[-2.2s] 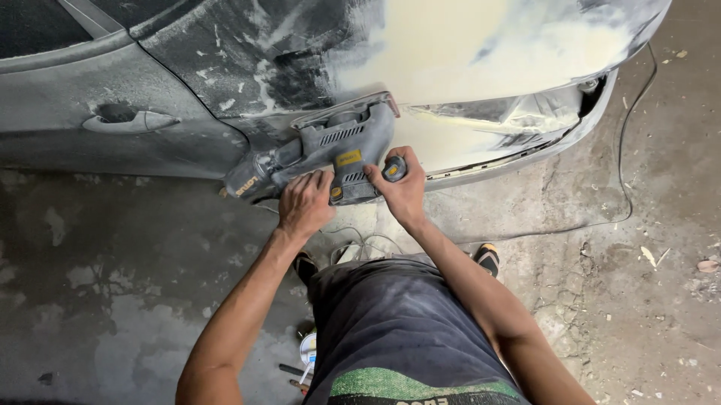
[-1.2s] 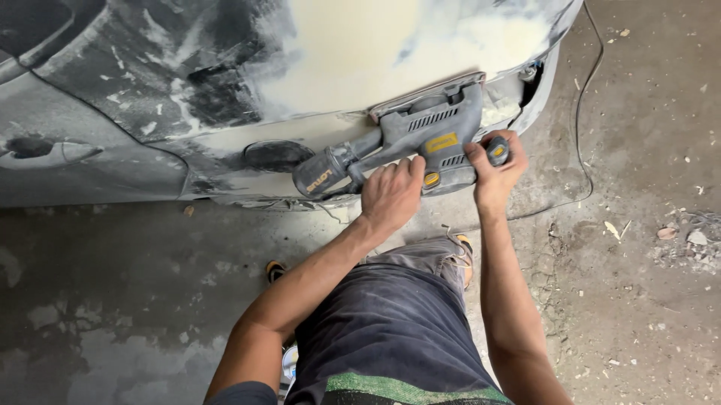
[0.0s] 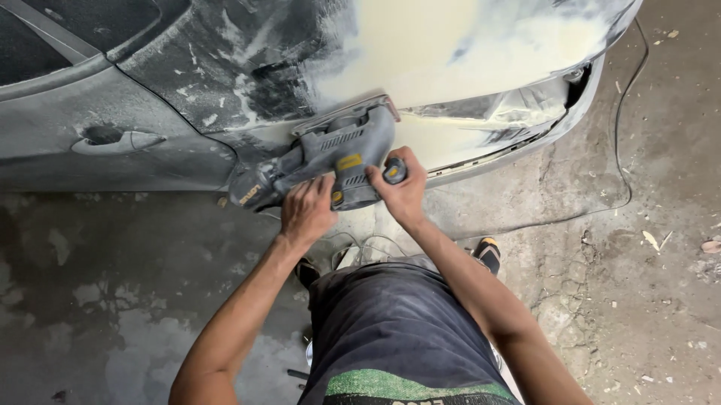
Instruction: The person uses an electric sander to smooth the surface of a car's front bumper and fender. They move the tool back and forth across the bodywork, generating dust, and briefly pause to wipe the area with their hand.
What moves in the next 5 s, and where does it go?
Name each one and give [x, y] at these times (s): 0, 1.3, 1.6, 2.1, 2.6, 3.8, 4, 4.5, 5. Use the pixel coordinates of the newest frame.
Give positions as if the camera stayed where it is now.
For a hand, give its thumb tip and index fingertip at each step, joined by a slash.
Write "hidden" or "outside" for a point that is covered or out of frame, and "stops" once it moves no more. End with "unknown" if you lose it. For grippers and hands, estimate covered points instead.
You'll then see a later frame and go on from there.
grey and yellow electric sander: [333, 158] [515, 122] [450, 135] [340, 152] [395, 133] [355, 145] [331, 148] [444, 119] [506, 108]
left hand: [325, 200]/[329, 183] [501, 166]/[505, 154] [432, 171]/[443, 155] [330, 194]/[334, 175] [380, 176]/[384, 153] [340, 185]/[344, 165] [319, 190]/[319, 167] [424, 159]/[432, 141] [483, 141]/[490, 126]
right hand: [370, 168]/[388, 166] [572, 124]/[587, 125] [498, 141]/[514, 140] [376, 161]/[395, 157] [438, 125]/[450, 130] [394, 139]/[408, 144] [364, 143]/[382, 147] [504, 116]/[513, 119] [577, 101]/[585, 103]

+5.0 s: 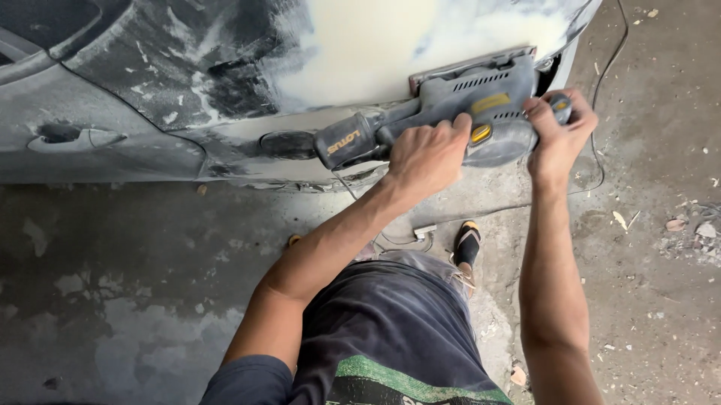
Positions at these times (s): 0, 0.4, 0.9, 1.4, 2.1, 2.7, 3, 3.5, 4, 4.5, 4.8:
grey and yellow electric sander: [464, 113] [381, 119] [320, 140] [302, 146] [448, 109] [397, 123] [329, 140] [287, 150] [397, 122] [451, 112] [394, 128]
left hand: [442, 146]/[449, 131] [369, 155]/[375, 134] [310, 175]/[316, 158] [293, 186]/[295, 164] [431, 142]/[437, 129] [380, 157]/[388, 140] [317, 177]/[323, 153] [281, 186]/[281, 157] [381, 153]/[389, 129] [440, 138]/[448, 121] [381, 153]/[390, 135]
right hand: [531, 107]/[539, 109] [439, 111]/[450, 113] [365, 134]/[380, 136] [341, 144]/[357, 145] [516, 100]/[524, 102] [455, 116]/[463, 117] [375, 130]/[388, 135] [322, 138]/[340, 141] [459, 104]/[465, 112] [536, 92]/[539, 92] [436, 162]/[464, 108]

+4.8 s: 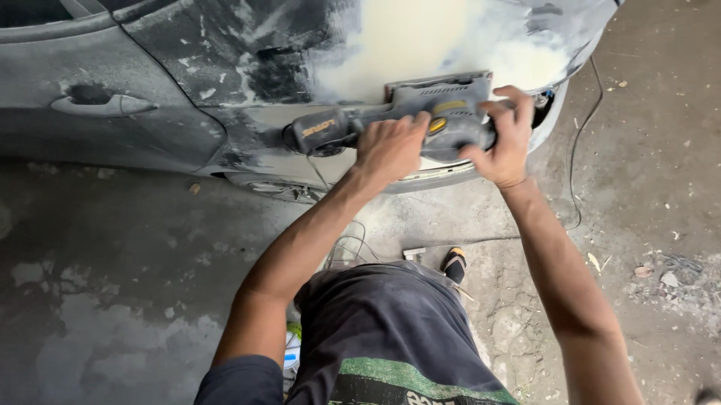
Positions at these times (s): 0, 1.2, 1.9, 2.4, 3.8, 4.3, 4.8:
grey and yellow electric sander: [425, 115] [359, 141] [405, 132] [483, 125] [367, 129] [326, 126] [360, 129]
left hand: [407, 140]/[416, 125] [354, 162]/[354, 163] [399, 157]/[397, 158] [472, 149]/[472, 144] [358, 150]/[362, 145] [315, 154]/[319, 136] [350, 157]/[358, 141]
right hand: [462, 143]/[489, 102] [406, 180]/[401, 139] [448, 180]/[447, 141] [513, 159]/[533, 126] [406, 167]/[410, 124] [377, 160]/[363, 115] [411, 162]/[400, 121]

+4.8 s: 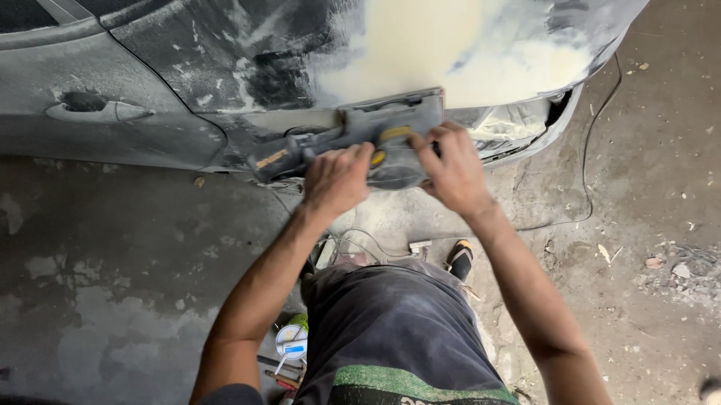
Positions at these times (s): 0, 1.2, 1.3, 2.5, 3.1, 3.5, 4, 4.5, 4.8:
grey and yellow electric sander: [370, 141] [356, 136] [374, 136] [409, 128] [331, 133] [426, 126] [511, 124] [412, 126] [348, 133]
left hand: [359, 169]/[367, 152] [341, 169]/[350, 151] [359, 167]/[367, 150] [395, 160]/[402, 145] [321, 168]/[320, 149] [413, 154]/[418, 144] [497, 147]/[503, 136] [400, 153]/[405, 142] [339, 166]/[344, 148]
right hand: [423, 174]/[412, 135] [406, 178]/[395, 133] [423, 175]/[416, 132] [444, 165]/[459, 125] [378, 170]/[365, 130] [471, 168]/[475, 126] [546, 156]/[573, 121] [447, 165]/[460, 124] [392, 169]/[391, 129]

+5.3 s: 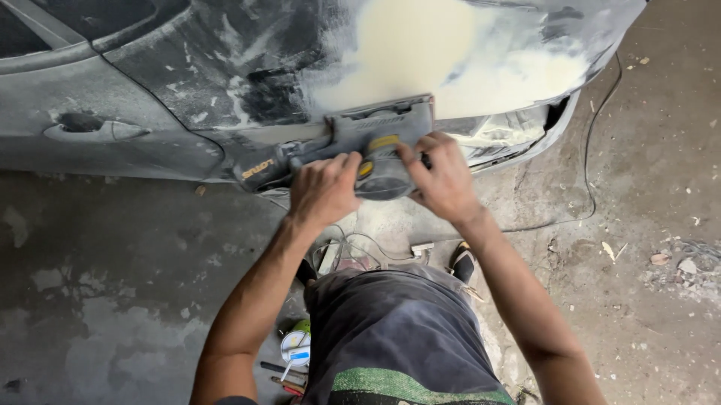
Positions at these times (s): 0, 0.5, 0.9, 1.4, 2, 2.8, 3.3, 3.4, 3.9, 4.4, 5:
grey and yellow electric sander: [358, 147] [472, 135] [497, 133] [391, 143] [333, 154] [498, 136] [445, 138] [420, 139] [340, 134] [372, 134] [349, 22]
left hand: [348, 179]/[354, 163] [457, 162]/[462, 150] [482, 158]/[487, 148] [377, 172]/[384, 159] [325, 188]/[329, 168] [489, 159]/[491, 152] [434, 161]/[435, 158] [411, 166]/[412, 158] [336, 168]/[332, 148] [359, 161]/[365, 148] [336, 50]/[342, 18]
right hand: [404, 182]/[400, 146] [511, 170]/[529, 134] [536, 164]/[558, 129] [425, 177]/[436, 139] [386, 187]/[373, 152] [532, 168]/[560, 131] [474, 169]/[500, 133] [452, 173]/[472, 137] [397, 171]/[379, 126] [416, 169]/[419, 127] [394, 72]/outside

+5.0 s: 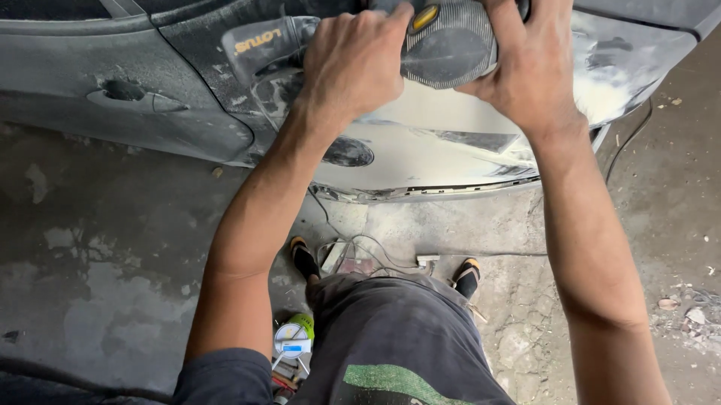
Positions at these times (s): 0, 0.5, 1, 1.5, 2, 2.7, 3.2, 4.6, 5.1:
grey and yellow electric sander: [406, 25] [391, 123] [432, 26] [432, 98] [437, 60] [417, 36] [418, 93] [426, 151] [426, 149]
left hand: [386, 50]/[398, 21] [375, 150]/[385, 131] [412, 48]/[425, 24] [412, 117]/[420, 105] [419, 80]/[433, 63] [401, 61]/[415, 23] [411, 111]/[428, 86] [391, 88]/[417, 45] [500, 92]/[545, 47]
right hand: [441, 78]/[485, 0] [431, 166]/[438, 118] [461, 77]/[514, 12] [462, 141]/[495, 90] [476, 109]/[520, 48] [459, 75]/[499, 8] [456, 138]/[478, 85] [476, 194]/[483, 149] [471, 190]/[483, 146]

